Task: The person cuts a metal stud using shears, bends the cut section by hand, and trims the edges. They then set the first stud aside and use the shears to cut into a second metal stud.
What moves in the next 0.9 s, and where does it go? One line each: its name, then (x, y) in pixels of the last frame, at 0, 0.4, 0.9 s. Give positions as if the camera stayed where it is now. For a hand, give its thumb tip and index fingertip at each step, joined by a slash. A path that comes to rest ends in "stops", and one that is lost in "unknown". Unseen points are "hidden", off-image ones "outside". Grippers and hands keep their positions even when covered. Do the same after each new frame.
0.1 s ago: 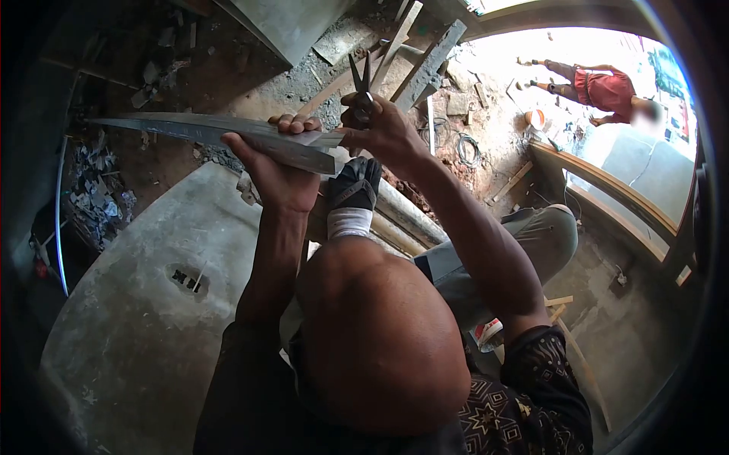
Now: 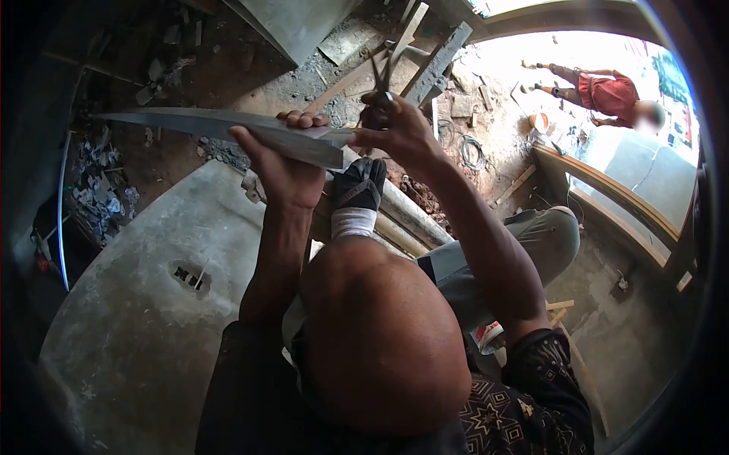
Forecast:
left hand: (227, 130)/(286, 115) (235, 121)/(292, 108) (258, 121)/(311, 113)
right hand: (346, 136)/(360, 108) (343, 153)/(367, 116) (322, 143)/(372, 97)

